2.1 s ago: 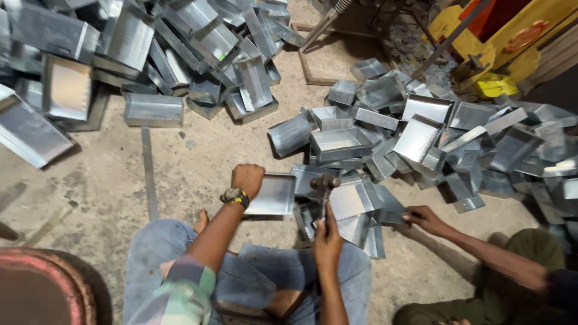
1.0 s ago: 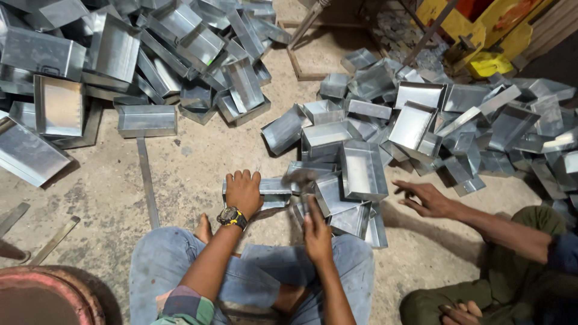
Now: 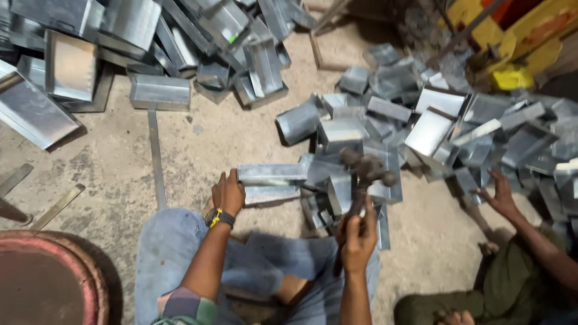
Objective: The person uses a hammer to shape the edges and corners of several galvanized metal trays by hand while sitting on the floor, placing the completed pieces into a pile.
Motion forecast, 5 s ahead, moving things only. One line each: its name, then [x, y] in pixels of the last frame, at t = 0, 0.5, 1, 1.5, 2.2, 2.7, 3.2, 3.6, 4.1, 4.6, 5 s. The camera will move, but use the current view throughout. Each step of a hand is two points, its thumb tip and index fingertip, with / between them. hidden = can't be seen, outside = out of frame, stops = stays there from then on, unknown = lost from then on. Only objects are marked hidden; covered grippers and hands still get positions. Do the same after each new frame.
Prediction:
ball-peen hammer: [359, 191] [317, 197] [302, 202] [288, 196] [397, 160] [335, 173] [336, 179] [328, 171] [285, 196] [297, 196] [349, 187]
galvanized metal tray: [272, 182] [282, 188] [279, 190] [287, 185] [276, 182] [277, 181] [281, 180] [293, 184] [292, 184] [282, 183] [282, 184]
left hand: [239, 189]/[235, 177] [264, 199]/[252, 184] [263, 194]/[253, 180] [268, 195]/[255, 178] [269, 170]/[268, 164] [270, 173]/[270, 165] [265, 185]/[264, 167] [267, 196]/[260, 180] [266, 197]/[261, 180] [261, 188]/[256, 176] [276, 174]/[275, 171]
right hand: [354, 222]/[365, 202] [309, 220]/[321, 202] [293, 219]/[309, 195] [286, 216]/[296, 192] [382, 191]/[414, 161] [334, 197]/[344, 171] [332, 204]/[345, 176] [312, 201]/[332, 171] [288, 220]/[295, 197] [296, 224]/[305, 201] [338, 217]/[356, 192]

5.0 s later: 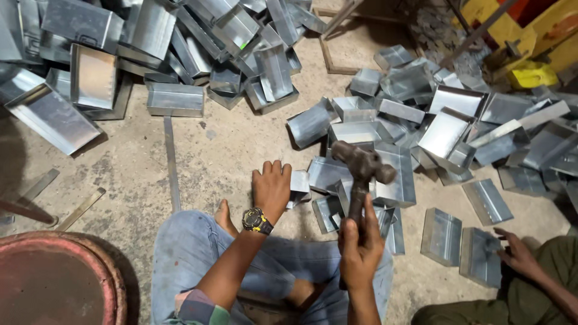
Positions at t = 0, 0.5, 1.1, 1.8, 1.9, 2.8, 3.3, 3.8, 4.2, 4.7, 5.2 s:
ball-peen hammer: [359, 191] [323, 197] [371, 204] [355, 196] [360, 195] [321, 201] [346, 209] [337, 208] [349, 209] [400, 232] [366, 209]
galvanized metal tray: [291, 186] [288, 182] [275, 191] [277, 190] [276, 189] [278, 188] [275, 219] hidden hidden hidden hidden
galvanized metal tray: [395, 176] [395, 176] [395, 176] [395, 176] [395, 176] [395, 176] [395, 176] [395, 176] [395, 176] [364, 168] [277, 182]
left hand: [285, 177]/[284, 173] [279, 184]/[281, 167] [277, 195]/[276, 184] [280, 193]/[277, 180] [280, 193]/[277, 180] [280, 191]/[276, 178] [271, 210]/[258, 206] [229, 66]/[214, 71] [341, 184]/[348, 158] [364, 205]/[359, 203] [312, 198]/[296, 185]
right hand: [348, 222]/[366, 197] [326, 226]/[336, 202] [362, 236]/[382, 212] [350, 221]/[361, 202] [351, 221]/[368, 200] [319, 226]/[329, 203] [338, 230]/[351, 211] [331, 229]/[341, 211] [340, 233]/[353, 217] [380, 243]/[400, 236] [356, 228]/[370, 214]

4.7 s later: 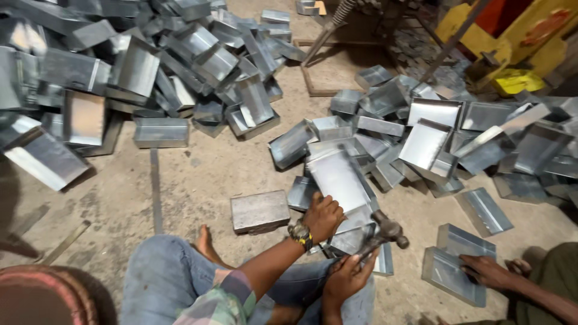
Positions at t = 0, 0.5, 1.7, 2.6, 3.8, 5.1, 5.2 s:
ball-peen hammer: [375, 242] [338, 221] [301, 210] [325, 214] [312, 211] [349, 189] [309, 204]
galvanized metal tray: [340, 181] [257, 201] [263, 200] [262, 202] [265, 213] [267, 206] [267, 205]
left hand: [340, 218]/[336, 216] [290, 215]/[275, 203] [272, 200]/[258, 171] [273, 204]/[261, 177] [260, 194]/[260, 187] [260, 204]/[261, 196] [260, 203]/[261, 193]
right hand: [355, 255]/[376, 246] [330, 241]/[343, 226] [301, 231]/[308, 213] [318, 241]/[330, 223] [311, 232]/[318, 215] [335, 207]/[349, 187] [318, 217]/[321, 195]

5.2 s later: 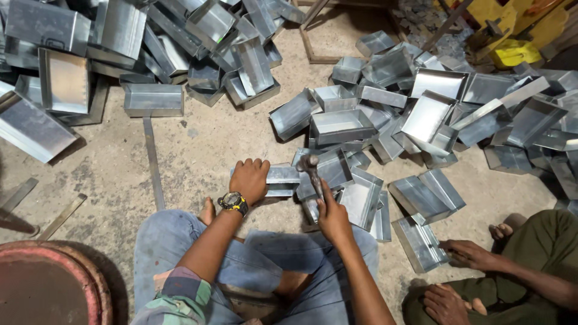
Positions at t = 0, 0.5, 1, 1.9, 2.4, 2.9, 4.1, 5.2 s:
ball-peen hammer: [315, 181] [315, 184] [315, 187] [311, 191] [296, 157] [264, 183] [280, 194] [349, 179]
galvanized metal tray: [268, 180] [269, 178] [268, 178] [277, 184] [278, 180] [277, 181] [278, 181] [252, 181]
left hand: [263, 178]/[264, 168] [262, 178]/[264, 168] [262, 177]/[263, 166] [249, 193]/[237, 176] [253, 193]/[243, 179] [254, 192]/[244, 177] [254, 191]/[244, 174] [250, 176]/[250, 169]
right hand: [324, 194]/[328, 171] [321, 204]/[325, 187] [319, 210]/[323, 191] [298, 208]/[309, 195] [284, 176]/[287, 160] [269, 205]/[273, 180] [278, 211]/[286, 189] [343, 211]/[360, 188]

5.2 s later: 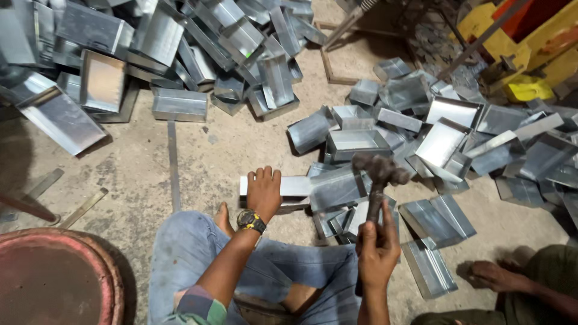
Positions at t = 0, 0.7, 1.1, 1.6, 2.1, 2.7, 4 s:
ball-peen hammer: [376, 194] [322, 206] [331, 215] [344, 223] [343, 220] [348, 222] [338, 209]
galvanized metal tray: [275, 190] [274, 195] [276, 195] [250, 34] hidden hidden hidden
galvanized metal tray: [338, 188] [338, 188] [338, 188] [338, 188] [338, 188] [338, 188] [286, 189]
rectangular steel anvil block: hidden hidden [292, 212] [292, 212] [297, 201] [285, 204] hidden
left hand: [274, 185]/[275, 178] [275, 188]/[276, 182] [272, 197]/[272, 192] [206, 67]/[182, 66] [268, 183]/[254, 179] [257, 187]/[250, 185] [302, 196]/[292, 174]
right hand: [368, 224]/[385, 204] [322, 228]/[331, 210] [329, 236]/[337, 221] [337, 242]/[347, 230] [337, 237]/[346, 226] [342, 239]/[351, 228] [336, 226]/[346, 211]

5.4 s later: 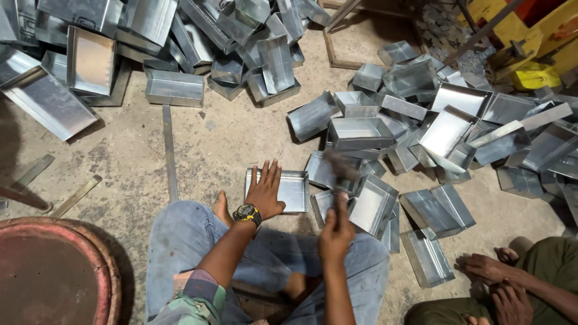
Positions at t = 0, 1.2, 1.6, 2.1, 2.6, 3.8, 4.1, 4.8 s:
ball-peen hammer: [339, 188] [362, 207] [346, 206] [316, 191] [348, 193] [302, 192] [297, 201] [406, 189]
galvanized metal tray: [277, 190] [275, 175] [274, 181] [277, 192] [274, 179] [281, 184] stops
left hand: [281, 202]/[277, 164] [283, 180]/[275, 152] [284, 185]/[274, 154] [288, 199]/[279, 167] [271, 163]/[272, 160] [253, 191]/[249, 176] [255, 191]/[249, 171] [275, 176]/[275, 169]
right hand: [331, 207]/[343, 191] [342, 227]/[354, 211] [340, 230]/[351, 213] [320, 210]/[325, 190] [341, 216]/[351, 199] [301, 215]/[310, 195] [292, 224]/[302, 209] [378, 214]/[406, 199]

